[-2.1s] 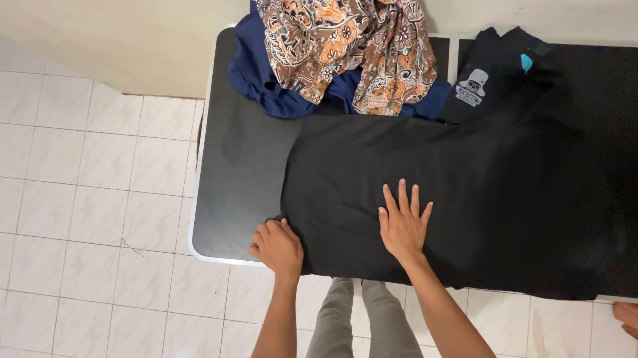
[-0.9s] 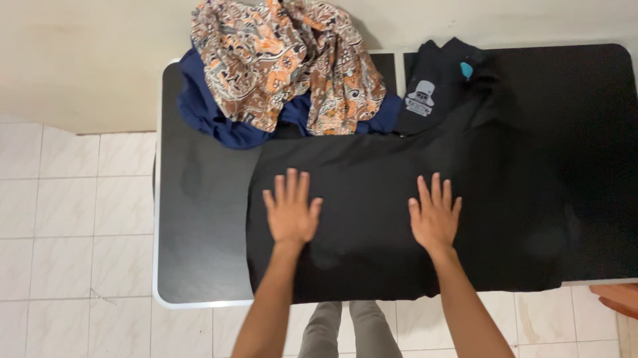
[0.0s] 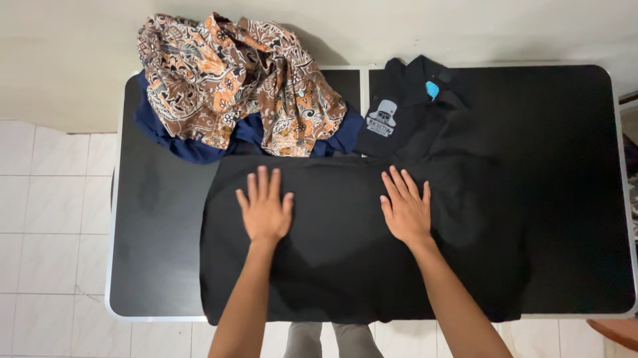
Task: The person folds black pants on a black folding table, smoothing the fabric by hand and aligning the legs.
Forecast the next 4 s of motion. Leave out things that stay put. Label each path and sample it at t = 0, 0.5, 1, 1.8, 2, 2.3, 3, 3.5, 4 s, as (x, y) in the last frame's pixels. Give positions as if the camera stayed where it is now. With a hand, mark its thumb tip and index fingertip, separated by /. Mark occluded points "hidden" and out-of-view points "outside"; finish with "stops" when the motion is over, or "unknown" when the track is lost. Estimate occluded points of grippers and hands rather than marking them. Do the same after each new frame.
large plain black garment: (364, 239) (364, 237) (363, 249) (359, 254) stops
left hand: (291, 195)/(275, 170) (264, 167)/(260, 158) (238, 211)/(237, 196) (229, 237)/(231, 233) (229, 242)/(230, 237) (226, 248)/(229, 239) (333, 228)/(315, 197) (271, 219)/(243, 196) (323, 229)/(309, 198)
right hand: (383, 198)/(385, 174) (400, 161)/(400, 151) (412, 199)/(411, 192) (402, 237)/(403, 230) (402, 240)/(405, 234) (395, 248)/(398, 237) (353, 227)/(354, 202) stops

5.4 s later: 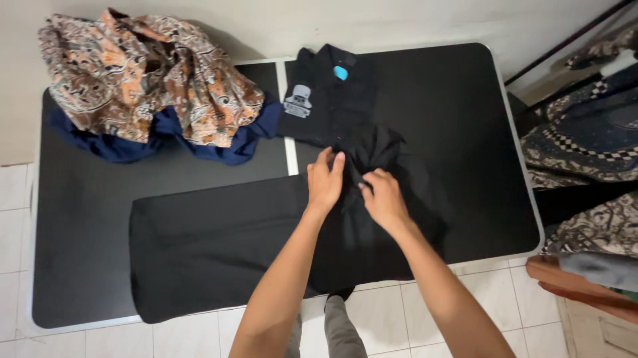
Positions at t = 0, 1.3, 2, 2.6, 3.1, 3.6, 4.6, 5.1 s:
large plain black garment: (289, 239) (307, 233) (293, 243) (293, 240) stops
left hand: (343, 156)/(330, 148) (364, 169)/(369, 168) (318, 241)/(322, 231) (327, 247)/(327, 234) (333, 218)/(334, 211) (333, 215)/(337, 203) (360, 195)/(357, 183) (360, 196)/(357, 174)
right hand: (361, 184)/(363, 178) (433, 172)/(440, 152) (392, 228)/(396, 214) (387, 244)/(395, 234) (405, 215)/(407, 220) (408, 185)/(416, 186) (401, 174)/(416, 167) (413, 184)/(424, 170)

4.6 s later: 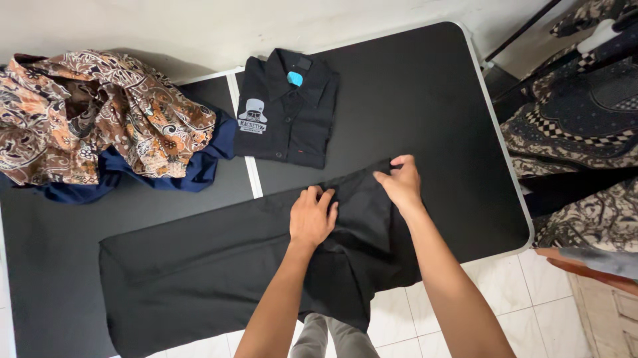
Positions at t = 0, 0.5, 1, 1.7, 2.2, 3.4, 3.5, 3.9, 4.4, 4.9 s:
large plain black garment: (264, 259) (265, 259) (278, 257) (278, 257) (278, 257) (278, 257) (278, 257) (278, 257) (278, 257) (275, 250)
left hand: (336, 204)/(332, 191) (337, 205)/(331, 182) (335, 209)/(327, 181) (277, 229)/(256, 203) (297, 215)/(277, 191) (185, 232)/(164, 209) (186, 231)/(163, 209) (252, 224)/(237, 196) (191, 233)/(166, 214) (337, 273)/(324, 245)
right hand: (380, 175)/(395, 165) (393, 185)/(403, 168) (337, 206)/(339, 182) (375, 191)/(380, 167) (341, 206)/(338, 179) (307, 211)/(302, 185) (308, 209)/(301, 183) (262, 218)/(257, 192) (289, 220)/(286, 196) (358, 265)/(374, 244)

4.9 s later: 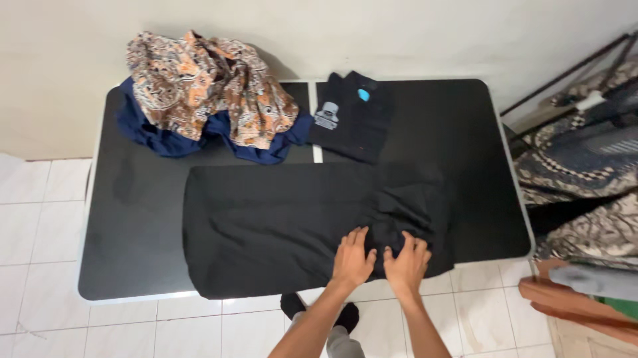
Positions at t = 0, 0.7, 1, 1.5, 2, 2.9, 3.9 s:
large plain black garment: (319, 227) (328, 228) (340, 243) (367, 280) (350, 260) (324, 224) (313, 226)
left hand: (373, 251)/(364, 227) (387, 247)/(351, 225) (415, 261)/(412, 247) (417, 254)/(413, 241) (323, 233)/(317, 219) (230, 187)/(229, 191) (243, 223)/(249, 221)
right hand: (389, 251)/(405, 233) (399, 259)/(413, 245) (415, 269)/(417, 242) (434, 252)/(437, 232) (366, 214)/(365, 201) (358, 191)/(356, 187) (391, 238)/(388, 231)

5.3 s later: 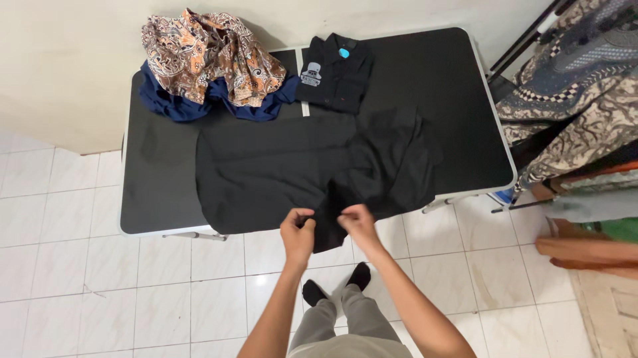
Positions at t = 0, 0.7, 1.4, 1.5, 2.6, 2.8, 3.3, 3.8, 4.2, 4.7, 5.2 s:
large plain black garment: (317, 171) (285, 186) (302, 165) (303, 165) (314, 173) (312, 171) (303, 173) (303, 176) (302, 172) (312, 168) (309, 171)
left hand: (312, 220)/(312, 213) (301, 238)/(286, 211) (239, 155)/(238, 157) (229, 150)/(229, 151) (222, 156)/(216, 165) (221, 156)/(211, 152) (309, 166)/(306, 144) (322, 173)/(317, 153) (332, 176)/(333, 166) (327, 176)/(328, 172) (335, 140)/(334, 136)
right hand: (339, 218)/(344, 210) (316, 221)/(303, 207) (350, 160)/(353, 153) (350, 151)/(352, 148) (329, 132)/(330, 123) (327, 149)/(328, 142) (324, 160)/(329, 143) (387, 133)/(391, 119) (365, 145)/(364, 137) (363, 146)/(362, 144) (389, 120)/(389, 115)

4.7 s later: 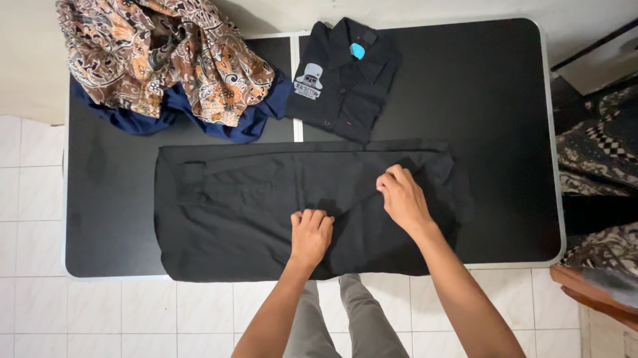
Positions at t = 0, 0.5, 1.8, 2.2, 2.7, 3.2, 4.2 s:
large plain black garment: (311, 211) (308, 212) (322, 216) (331, 216) stops
left hand: (330, 222)/(332, 218) (345, 172)/(344, 166) (360, 174)/(355, 157) (361, 180)/(350, 157) (288, 202)/(273, 177) (273, 191)/(257, 166) (237, 239)/(217, 217)
right hand: (382, 188)/(381, 188) (422, 149)/(423, 140) (440, 150)/(447, 153) (396, 176)/(400, 166) (356, 197)/(364, 170) (353, 185)/(361, 157) (358, 236)/(372, 214)

